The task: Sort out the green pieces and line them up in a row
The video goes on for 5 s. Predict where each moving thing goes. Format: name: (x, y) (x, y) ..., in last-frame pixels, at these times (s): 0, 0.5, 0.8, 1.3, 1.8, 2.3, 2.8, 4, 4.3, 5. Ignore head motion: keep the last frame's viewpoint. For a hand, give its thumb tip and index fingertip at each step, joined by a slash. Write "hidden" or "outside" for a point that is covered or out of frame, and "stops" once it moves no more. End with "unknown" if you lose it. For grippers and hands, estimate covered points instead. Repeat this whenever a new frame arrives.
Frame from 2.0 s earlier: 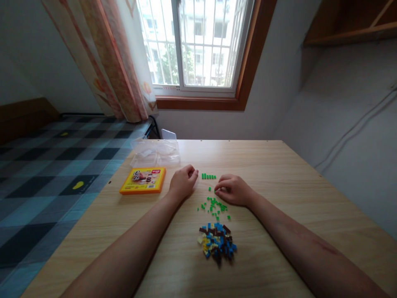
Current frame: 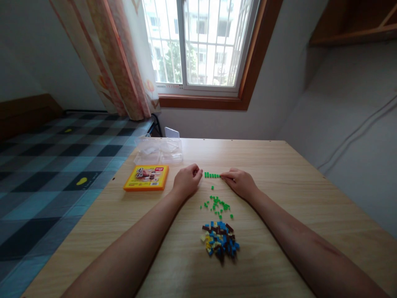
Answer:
small green brick: (212, 188) (212, 188) (212, 188) (213, 188) (225, 176) stops
left hand: (201, 170)/(199, 177) (201, 171)/(199, 177) (201, 171)/(199, 177) (201, 171)/(198, 177) (201, 171)/(198, 177) (201, 170)/(198, 177) (201, 171)/(199, 177) (206, 189)/(199, 193) (204, 194)/(199, 194) (205, 189)/(202, 191)
right hand: (223, 177)/(221, 177) (224, 177)/(221, 178) (224, 177)/(221, 177) (218, 189)/(214, 189) (227, 177)/(225, 178) (226, 177)/(223, 177) (225, 177)/(222, 177) (224, 184)/(233, 189) (227, 176)/(236, 183) (231, 198)/(228, 198)

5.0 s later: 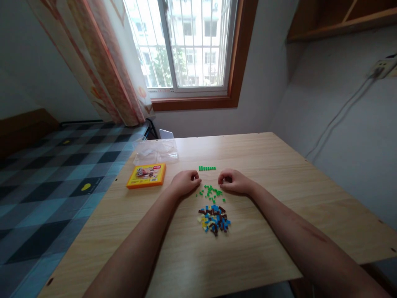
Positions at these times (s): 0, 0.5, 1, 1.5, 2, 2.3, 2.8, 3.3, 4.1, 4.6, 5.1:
small green brick: hidden hidden hidden hidden hidden (214, 188) (219, 181) (221, 177) (224, 174) (225, 174) (227, 172)
small green brick: hidden hidden hidden hidden hidden (213, 189) (218, 182) stops
right hand: (223, 186)/(220, 187) (221, 189)/(221, 189) (223, 189)/(221, 190) (222, 189)/(221, 190) (221, 178)/(218, 179) (216, 188)/(213, 190) (219, 183)/(220, 188) (223, 177)/(221, 179) (228, 175)/(221, 174) (229, 172)/(223, 174) (228, 174)/(227, 174)

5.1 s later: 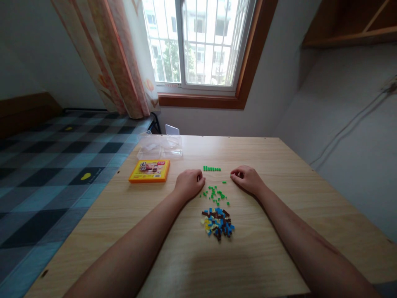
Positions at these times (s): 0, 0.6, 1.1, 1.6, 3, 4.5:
small green brick: (232, 175) (228, 173) (222, 170) stops
right hand: (233, 176)/(231, 176) (229, 174)/(227, 174) (225, 169)/(223, 171) (225, 170)/(222, 171) (226, 181)/(223, 182) (229, 179)/(225, 181)

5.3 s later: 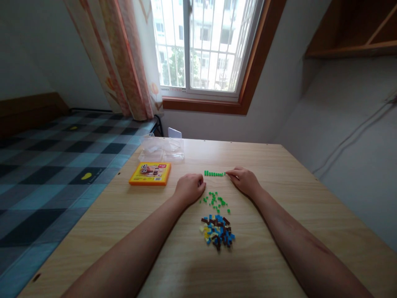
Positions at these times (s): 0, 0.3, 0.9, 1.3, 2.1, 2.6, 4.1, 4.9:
left hand: (204, 183)/(201, 187) (204, 184)/(201, 187) (204, 183)/(201, 186) (204, 183)/(201, 187) (204, 184)/(201, 187) (208, 191)/(210, 191) (209, 188)/(211, 187) (208, 198)/(213, 187)
right hand: (229, 175)/(226, 175) (228, 176)/(225, 176) (228, 176)/(224, 176) (227, 176)/(224, 176) (229, 177)/(225, 178) (223, 189)/(221, 190) (217, 194)/(225, 194) (219, 188)/(227, 193)

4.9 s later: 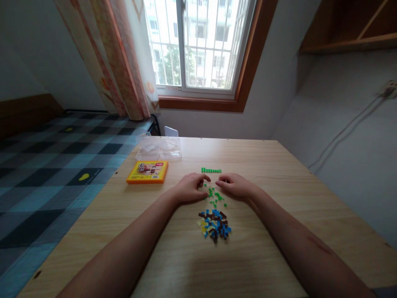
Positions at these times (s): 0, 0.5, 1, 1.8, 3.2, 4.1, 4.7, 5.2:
small green brick: hidden hidden hidden hidden (226, 205) (224, 202) (223, 187) (224, 189)
left hand: (205, 194)/(210, 183) (206, 184)/(208, 179) (204, 182)/(206, 182) (203, 178)/(205, 178) (201, 181)/(204, 182) (201, 182)/(204, 183) (208, 192)/(210, 193) (210, 204)/(216, 208)
right hand: (216, 184)/(223, 189) (217, 182)/(223, 189) (217, 181)/(223, 189) (220, 174)/(221, 178) (228, 194)/(222, 196) (229, 203)/(225, 208) (226, 185)/(221, 184) (229, 189)/(225, 191)

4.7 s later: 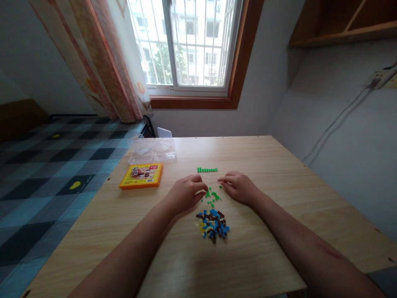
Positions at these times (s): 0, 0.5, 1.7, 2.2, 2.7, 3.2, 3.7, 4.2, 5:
small green brick: (220, 186) (221, 188) (210, 184) (208, 184) (207, 184) stops
left hand: (204, 192)/(207, 193) (208, 204)/(214, 208) (194, 181)/(197, 182) (197, 185)/(196, 186) (199, 183)/(199, 185) (198, 184)/(198, 186) stops
right hand: (222, 184)/(218, 183) (226, 188)/(222, 190) (218, 189)/(210, 184) (215, 187)/(210, 185) (215, 187)/(209, 185) (215, 187)/(207, 182) (217, 186)/(209, 185) (220, 191)/(213, 191) (219, 190)/(213, 190)

